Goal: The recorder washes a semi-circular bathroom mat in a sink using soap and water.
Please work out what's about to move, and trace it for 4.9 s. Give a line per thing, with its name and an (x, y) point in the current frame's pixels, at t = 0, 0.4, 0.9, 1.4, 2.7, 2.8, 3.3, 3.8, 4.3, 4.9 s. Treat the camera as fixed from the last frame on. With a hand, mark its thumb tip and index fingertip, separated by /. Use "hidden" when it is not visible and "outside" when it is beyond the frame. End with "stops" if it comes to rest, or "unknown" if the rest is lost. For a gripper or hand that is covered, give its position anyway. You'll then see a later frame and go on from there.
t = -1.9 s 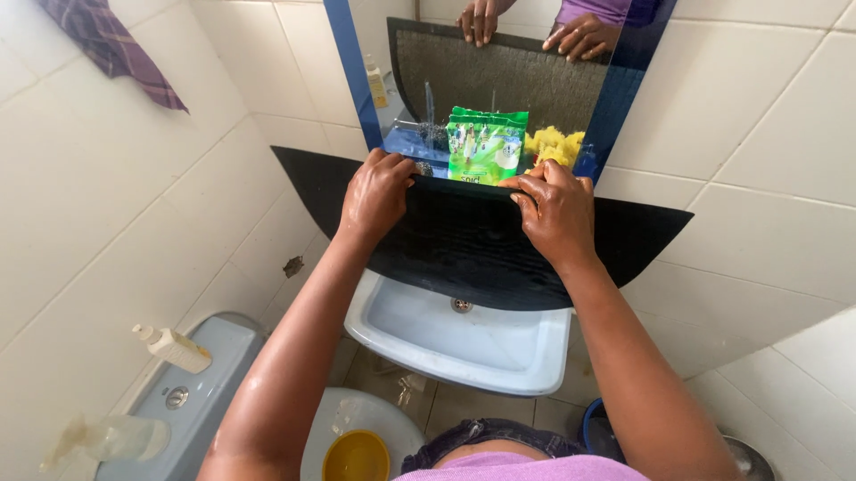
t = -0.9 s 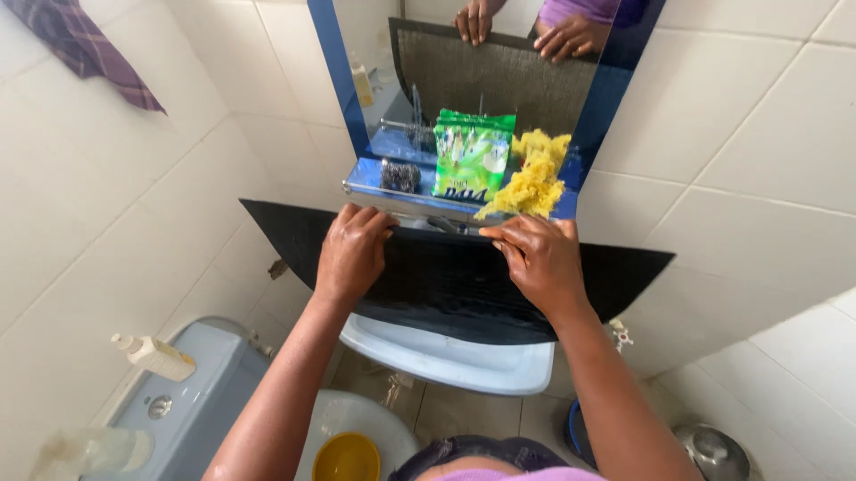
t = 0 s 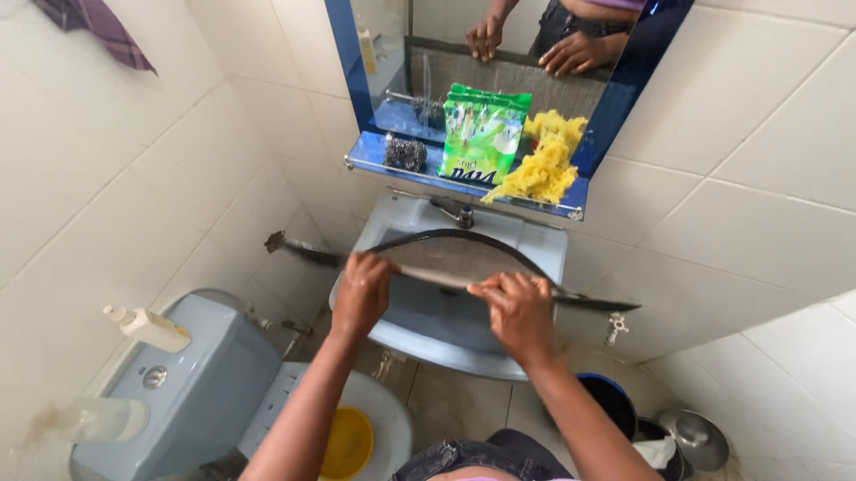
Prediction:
semi-circular bathroom mat: (448, 262) (443, 306) (442, 324) (450, 342) (449, 330) (448, 328) (450, 331) (454, 333) (454, 321) (477, 284)
left hand: (386, 271)/(393, 270) (393, 341)/(398, 338) (385, 387)/(397, 378) (417, 368)/(418, 349) (368, 255)/(367, 243) (367, 250)/(368, 239) (365, 251)/(366, 241) (395, 269)/(397, 247) (428, 291)/(425, 270) (409, 340)/(399, 314)
right hand: (495, 298)/(472, 288) (484, 363)/(468, 355) (469, 391)/(461, 383) (455, 398)/(448, 384) (524, 265)/(526, 249) (525, 264)/(528, 247) (525, 263)/(527, 251) (510, 265)/(510, 246) (461, 290)/(459, 269) (423, 326)/(414, 302)

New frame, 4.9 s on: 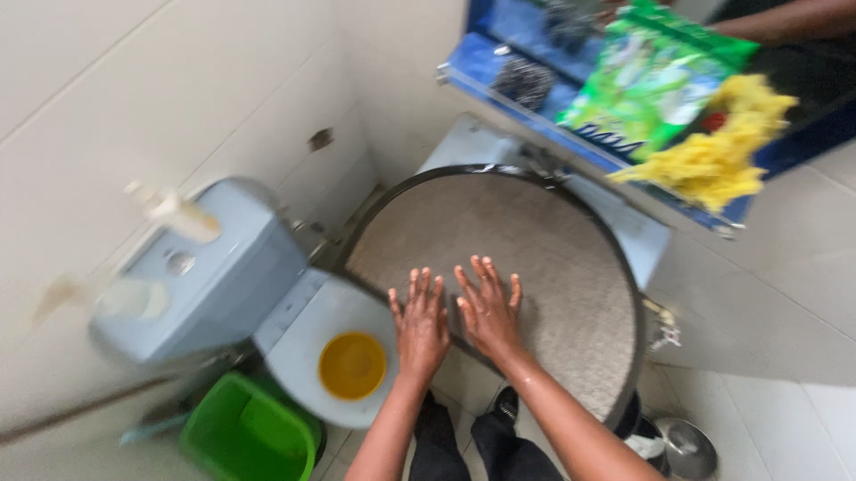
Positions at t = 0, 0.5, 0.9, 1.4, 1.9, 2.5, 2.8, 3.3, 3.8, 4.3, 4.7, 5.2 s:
yellow plastic bowl: (353, 365) (353, 365) (353, 365) (353, 365) (342, 334) (311, 329) (303, 335) (325, 272) (363, 243) (516, 312) (663, 456) outside
left hand: (441, 314)/(436, 280) (372, 362)/(364, 327) (341, 394)/(334, 359) (339, 385)/(341, 354) (337, 371)/(343, 357) (300, 373)/(308, 353) (282, 364)/(291, 345) (297, 254)/(307, 234) (344, 202)/(357, 193) (497, 314)/(501, 293) outside outside
right hand: (460, 301)/(457, 269) (382, 350)/(366, 323) (362, 365)/(343, 351) (380, 352)/(357, 356) (366, 352)/(364, 351) (351, 342)/(331, 341) (342, 342)/(323, 337) (347, 247)/(333, 238) (401, 218)/(389, 201) (561, 323)/(540, 310) outside outside

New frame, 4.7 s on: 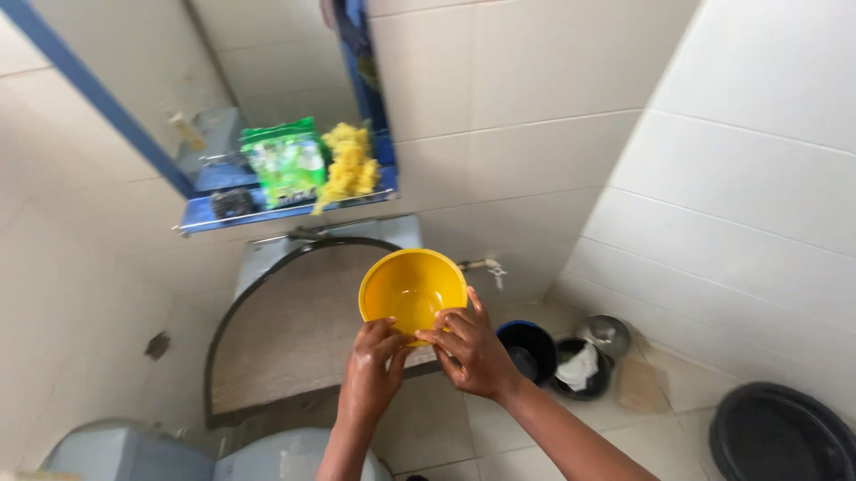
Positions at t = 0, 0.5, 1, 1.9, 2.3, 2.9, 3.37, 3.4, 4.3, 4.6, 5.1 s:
yellow plastic bowl: (413, 294) (623, 317) outside outside outside (817, 432) (791, 453) (789, 453) (794, 436) (807, 435) outside
left hand: (407, 352)/(409, 339) (604, 362)/(616, 357) (836, 427)/outside (835, 417)/(853, 423) outside (787, 429)/(795, 435) (773, 446)/(776, 450) (775, 445)/(778, 449) (768, 430)/(774, 433) (779, 429)/(786, 437) (832, 430)/(833, 432)
right hand: (436, 351)/(420, 337) (645, 379)/(635, 362) outside outside outside (821, 455)/(815, 443) (798, 475)/(793, 461) (798, 475)/(793, 461) (797, 454)/(798, 445) (803, 452)/(800, 440) (852, 448)/(845, 434)

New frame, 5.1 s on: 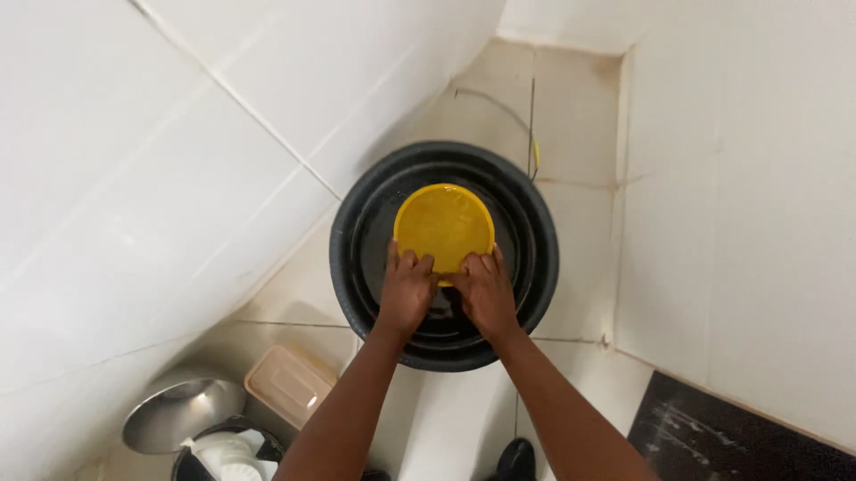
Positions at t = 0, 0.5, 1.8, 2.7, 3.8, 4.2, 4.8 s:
yellow plastic bowl: (444, 232) (463, 355) hidden hidden outside outside outside
left hand: (433, 282)/(436, 279) outside unknown
right hand: (461, 284)/(441, 275) (496, 479)/(471, 463) unknown

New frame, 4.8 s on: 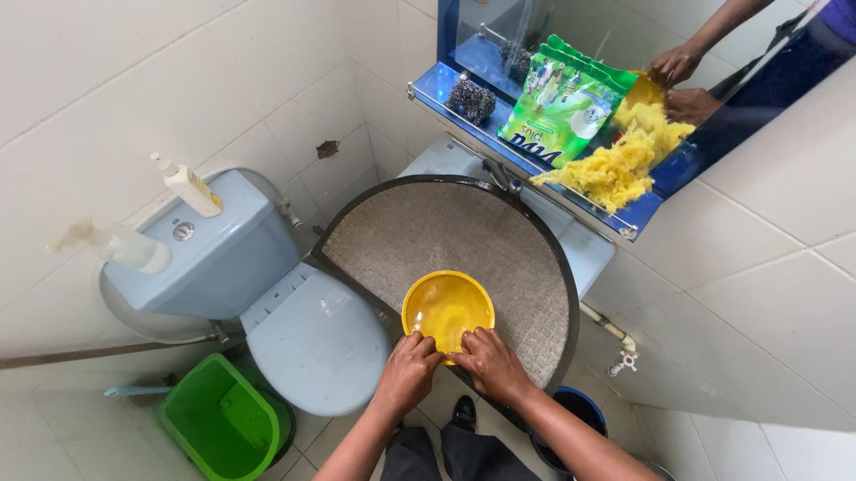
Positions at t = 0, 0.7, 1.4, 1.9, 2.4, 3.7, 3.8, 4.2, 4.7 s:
left hand: (432, 365)/(441, 357) (427, 365)/(448, 335) (412, 298)/(417, 291) (463, 256)/(479, 248) (476, 290)/(487, 281) (360, 231)/(370, 225) (377, 249)/(386, 241) (436, 302)/(436, 295) (452, 217)/(463, 213)
right hand: (467, 361)/(449, 355) (453, 359)/(452, 347) (457, 285)/(449, 279) (518, 244)/(514, 261) (523, 281)/(510, 273) (386, 205)/(379, 193) (422, 221)/(415, 208) (465, 291)/(455, 285) (494, 212)/(479, 206)

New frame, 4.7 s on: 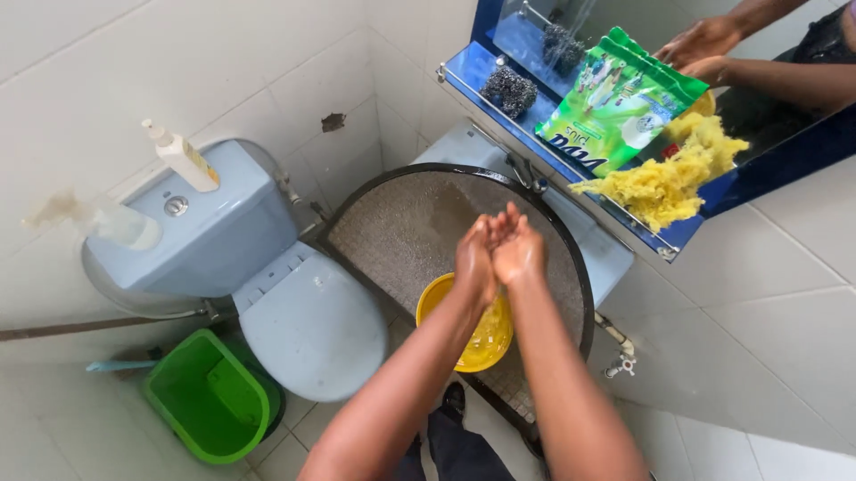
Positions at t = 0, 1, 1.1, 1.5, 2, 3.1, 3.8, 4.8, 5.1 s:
yellow plastic bowl: (471, 327) (471, 327) (471, 327) (471, 327) (471, 327) (471, 327) (471, 327) (471, 327) (486, 318)
left hand: (482, 220)/(494, 217) (438, 305)/(447, 297) (446, 299)/(464, 292) (575, 340)/(590, 333) (503, 317)/(517, 306) (514, 196)/(527, 193) (470, 287)/(476, 279) (490, 298)/(495, 279) (473, 325)/(466, 288)
right hand: (525, 217)/(509, 208) (472, 295)/(460, 297) (490, 290)/(484, 303) (624, 334)/(616, 360) (543, 305)/(528, 302) (557, 192)/(541, 180) (508, 290)/(499, 281) (523, 278)/(520, 267) (510, 307)/(517, 275)

